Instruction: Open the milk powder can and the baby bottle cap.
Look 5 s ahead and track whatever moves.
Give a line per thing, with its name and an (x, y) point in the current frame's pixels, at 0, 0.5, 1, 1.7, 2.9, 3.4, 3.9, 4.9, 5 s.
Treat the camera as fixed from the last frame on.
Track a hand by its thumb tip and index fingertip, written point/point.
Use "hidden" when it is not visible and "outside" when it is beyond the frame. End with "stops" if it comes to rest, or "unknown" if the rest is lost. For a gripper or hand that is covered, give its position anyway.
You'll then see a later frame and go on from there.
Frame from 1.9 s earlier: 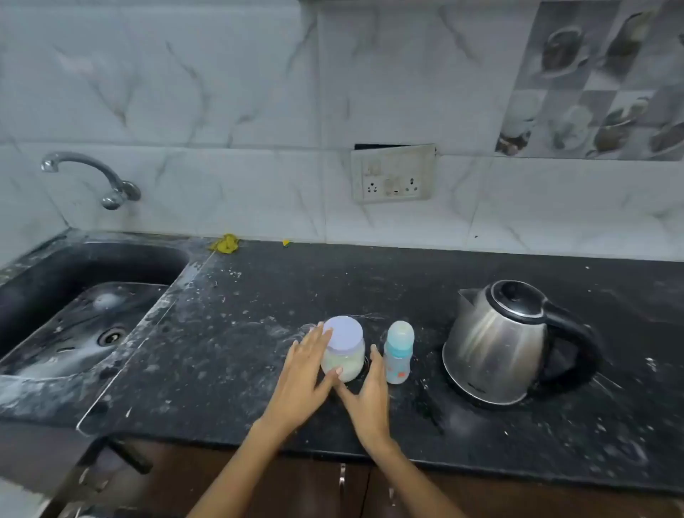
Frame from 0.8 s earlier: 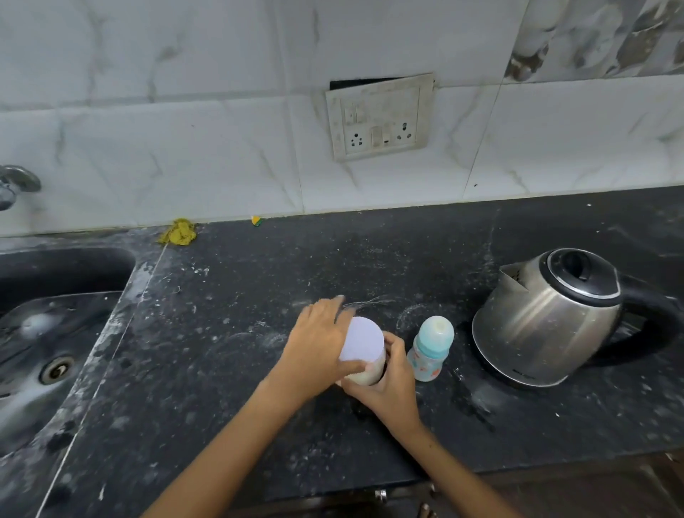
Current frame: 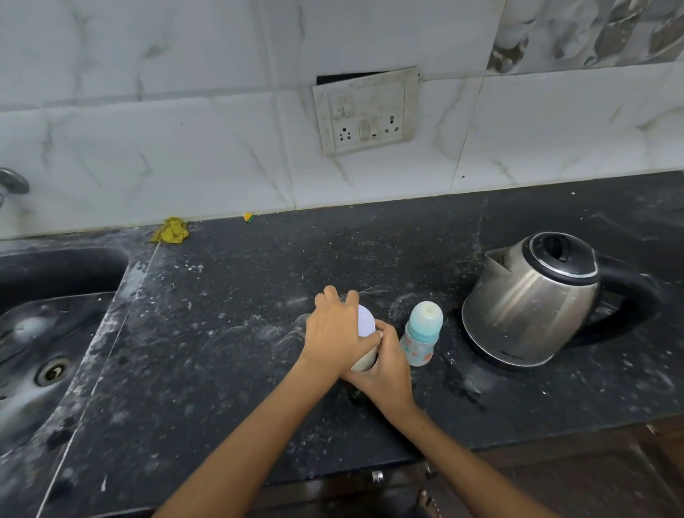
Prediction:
clear milk powder jar: (364, 359) (350, 364) (357, 351) (354, 342) stops
lavender jar lid: (358, 324) (350, 337) (357, 308) (322, 419) stops
baby bottle cap with teal ring: (425, 320) (425, 320) (425, 320) (425, 320) (428, 291) (418, 304) (399, 316) (445, 398) (445, 398)
left hand: (380, 326)/(353, 298) (350, 368)/(370, 325) (378, 329)/(370, 285) (333, 446)/(306, 406) (424, 310)/(437, 268) (441, 319)/(422, 280) (421, 331)/(398, 299) (445, 398)/(433, 358) (416, 382)/(396, 339)
right hand: (330, 366)/(365, 324) (344, 386)/(367, 328) (334, 373)/(370, 324) (393, 401)/(394, 380) (431, 330)/(406, 319) (401, 336)/(428, 313) (393, 349)/(428, 328) (461, 348)/(464, 340) (443, 335)/(443, 328)

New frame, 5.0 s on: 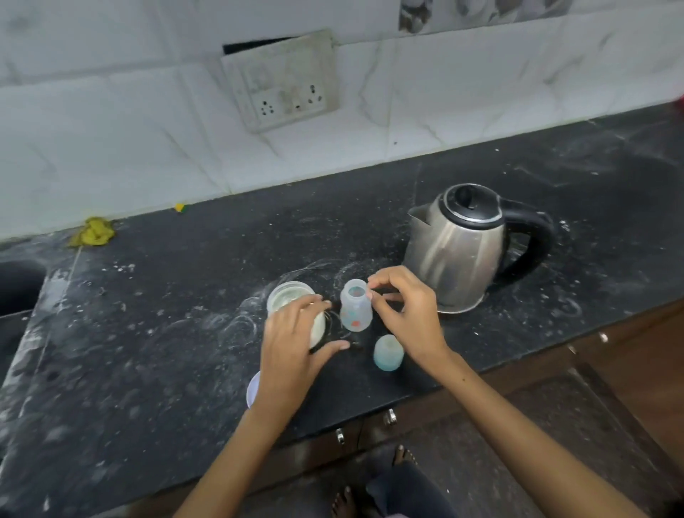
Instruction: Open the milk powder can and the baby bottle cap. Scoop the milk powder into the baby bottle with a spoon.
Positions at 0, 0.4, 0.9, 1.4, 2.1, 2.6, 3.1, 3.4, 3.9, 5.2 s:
clear milk powder jar: (295, 310) (291, 318) (292, 320) (290, 320) (295, 325) (295, 322) (295, 323) (296, 320) stops
small teal measuring scoop: hidden hidden hidden hidden hidden (300, 327) (301, 317) (302, 311) (303, 302) (309, 307)
left hand: (348, 340)/(326, 303) (304, 334)/(279, 290) (299, 334)/(280, 293) (302, 334)/(281, 294) (314, 346)/(293, 301) (313, 343)/(292, 296) (318, 338)/(296, 292) (314, 336)/(295, 293) (302, 329)/(279, 291) (308, 327)/(286, 290)
right hand: (372, 292)/(371, 286) (301, 301)/(279, 308) (300, 307)/(296, 320) (298, 313)/(305, 309) (323, 310)/(310, 320) (323, 318)/(329, 321) (329, 317)/(326, 326) (309, 323)/(297, 323) (325, 295)/(320, 291) (327, 304)/(330, 298)

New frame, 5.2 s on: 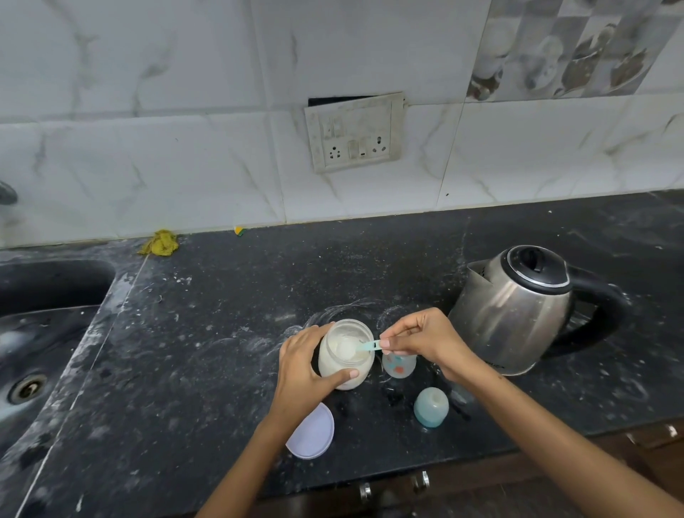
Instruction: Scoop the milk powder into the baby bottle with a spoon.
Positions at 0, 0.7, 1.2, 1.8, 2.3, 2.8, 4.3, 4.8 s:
clear baby bottle: (399, 360) (399, 360) (399, 360) (399, 360) (399, 360) (406, 344) (416, 343) (417, 345)
small teal measuring scoop: (361, 347) (355, 332) (355, 332) (357, 331) (428, 320) (435, 331) (427, 336) (428, 336)
left hand: (359, 367)/(341, 326) (352, 367)/(336, 326) (353, 368)/(335, 327) (352, 372)/(328, 321) (404, 351)/(377, 311) (420, 358)/(401, 327) (430, 363)/(416, 327) (427, 365)/(418, 329)
right hand: (380, 347)/(383, 341) (376, 334)/(376, 328) (377, 333)/(376, 326) (380, 334)/(380, 327) (454, 333)/(456, 328) (461, 342)/(463, 338) (463, 352)/(446, 341) (461, 352)/(448, 343)

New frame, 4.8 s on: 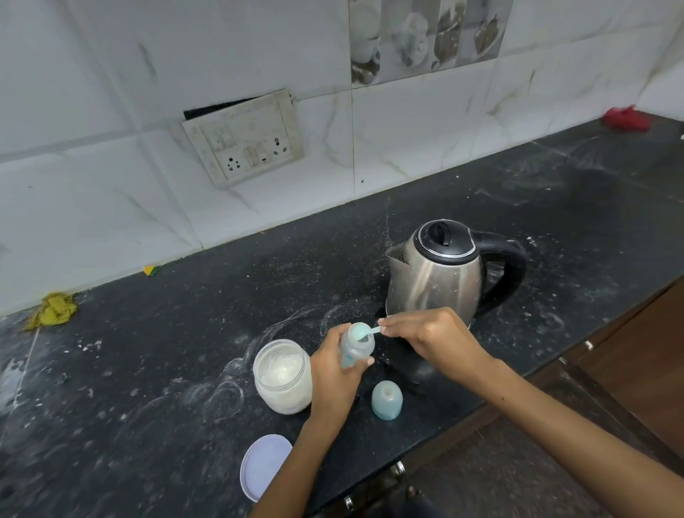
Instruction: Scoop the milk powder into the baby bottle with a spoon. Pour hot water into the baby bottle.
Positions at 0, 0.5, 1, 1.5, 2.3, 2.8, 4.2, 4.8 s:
clear baby bottle: (357, 346) (357, 344) (357, 350) (359, 353) (359, 353) (359, 353) (366, 328) (362, 332)
small teal measuring scoop: (368, 331) (371, 325) (367, 336) (365, 321) (286, 365) (286, 365) hidden hidden
steel electric kettle: (442, 278) (442, 278) (442, 278) (442, 278) (442, 278) (442, 278) (451, 285) (456, 289)
left hand: (372, 361)/(355, 329) (374, 361)/(356, 327) (375, 364)/(355, 334) (356, 373)/(337, 344) (292, 412)/(280, 396) (389, 366)/(377, 347) (395, 331)/(363, 311) (391, 338)/(361, 314)
right hand: (400, 340)/(385, 335) (397, 321)/(393, 315) (399, 343)/(383, 338) (389, 329)/(389, 319) (286, 358)/(287, 351) (417, 341)/(416, 334) (477, 256)/(470, 224) (473, 264)/(464, 228)

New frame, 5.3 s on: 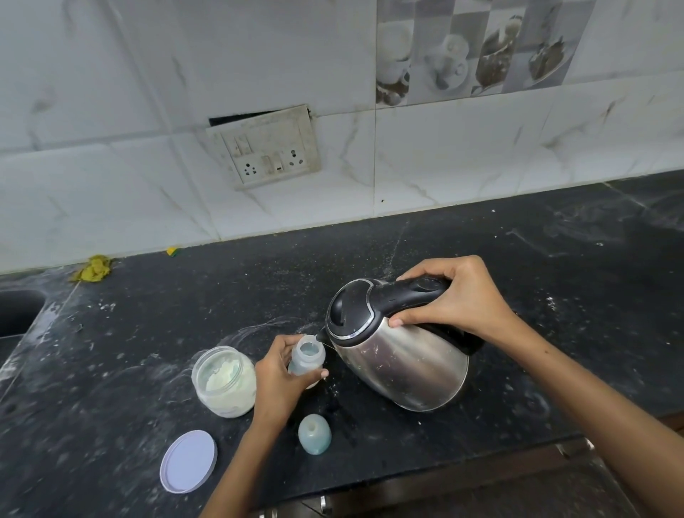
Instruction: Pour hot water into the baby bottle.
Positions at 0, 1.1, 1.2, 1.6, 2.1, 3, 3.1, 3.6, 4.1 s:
steel electric kettle: (400, 343) (393, 343) (392, 344) (390, 343) (387, 344) (386, 344) (386, 344) (394, 343) (413, 334)
left hand: (326, 378)/(307, 344) (319, 378)/(297, 344) (318, 378)/(297, 345) (318, 377)/(296, 345) (317, 376)/(295, 345) (318, 377)/(294, 346) (319, 377)/(294, 347) (326, 372)/(300, 344) (339, 367)/(316, 336)
right hand: (392, 323)/(395, 283) (378, 322)/(381, 288) (377, 324)/(380, 287) (371, 322)/(375, 288) (363, 323)/(367, 288) (360, 322)/(366, 289) (361, 324)/(367, 289) (381, 323)/(386, 288) (437, 317)/(459, 293)

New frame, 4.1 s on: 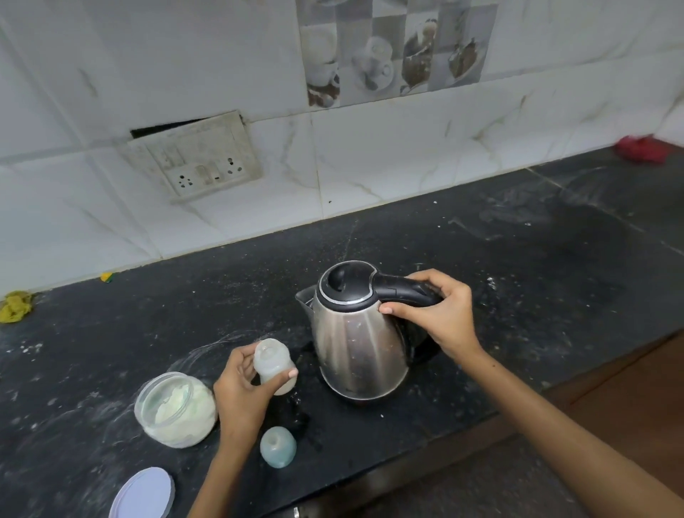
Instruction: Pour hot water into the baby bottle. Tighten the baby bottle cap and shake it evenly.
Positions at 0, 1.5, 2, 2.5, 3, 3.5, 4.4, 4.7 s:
clear baby bottle: (275, 366) (220, 460) (229, 458) (224, 468) (229, 468) (227, 466) (205, 454) (214, 440)
baby bottle cap with teal ring: (278, 446) (287, 432) (263, 418) (220, 444) (225, 438) (225, 436) (208, 398) (208, 362)
steel electric kettle: (363, 331) (345, 335) stops
left hand: (295, 375)/(268, 347) (246, 479)/(214, 439) (251, 470)/(221, 442) (246, 463)/(223, 442) (252, 466)/(225, 444) (252, 469)/(225, 445) (226, 450)/(207, 414) (217, 450)/(213, 406)
right hand: (381, 311)/(401, 285) (277, 448)/(287, 406) (256, 427)/(259, 387) (220, 462)/(200, 427) (207, 455)/(225, 413) (215, 460)/(224, 417) (199, 441)/(207, 381) (209, 403)/(204, 327)

